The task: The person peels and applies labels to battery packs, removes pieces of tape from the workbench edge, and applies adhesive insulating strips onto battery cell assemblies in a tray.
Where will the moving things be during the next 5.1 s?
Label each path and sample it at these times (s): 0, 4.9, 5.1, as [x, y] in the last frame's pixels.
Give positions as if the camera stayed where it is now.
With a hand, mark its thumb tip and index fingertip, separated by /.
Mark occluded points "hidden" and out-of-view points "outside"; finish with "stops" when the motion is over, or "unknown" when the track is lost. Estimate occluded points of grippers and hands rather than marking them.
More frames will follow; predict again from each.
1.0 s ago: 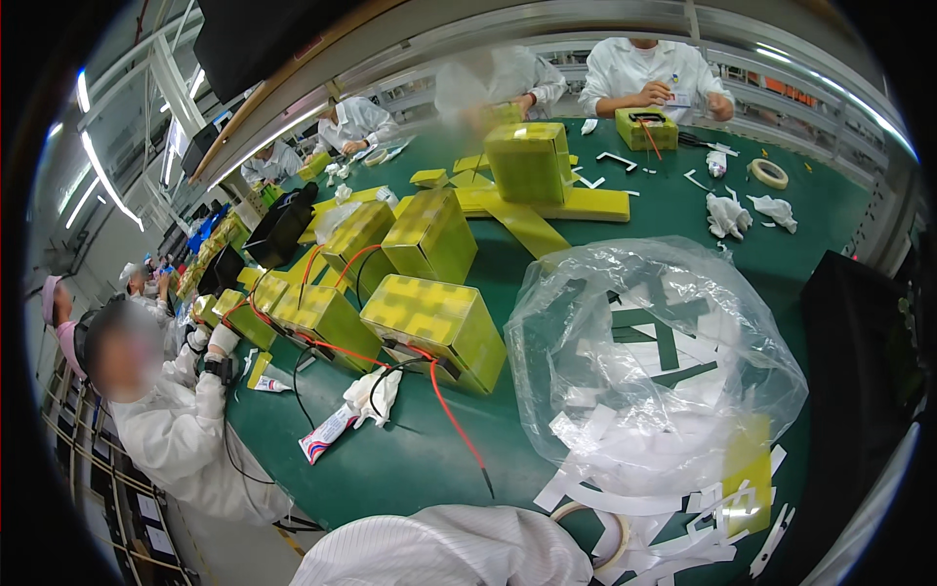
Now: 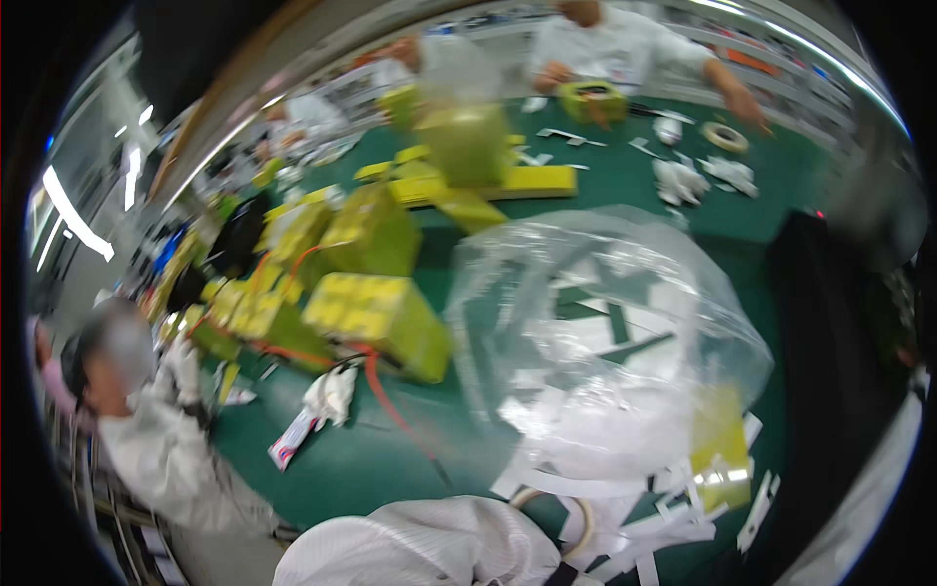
left hand: outside [794, 531]/[780, 536] [767, 484]/[763, 485]
right hand: [922, 297]/[915, 312] [829, 504]/[865, 463] [792, 479]/[810, 440]

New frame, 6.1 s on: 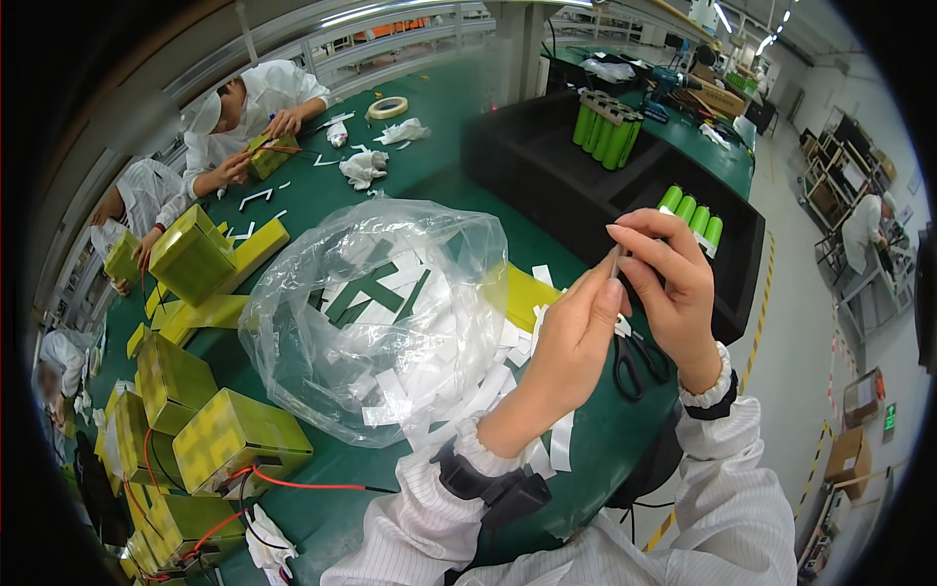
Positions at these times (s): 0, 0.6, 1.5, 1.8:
dark green insulating strip: [615, 265] [594, 257] [335, 246] hidden
left hand: [614, 284]/[617, 252] [589, 269]/[606, 256] [269, 249]/[270, 232] [605, 261]/[565, 205]
right hand: [627, 263]/[620, 231] [610, 264]/[600, 234] [605, 255]/[600, 234] [602, 252]/[564, 216]

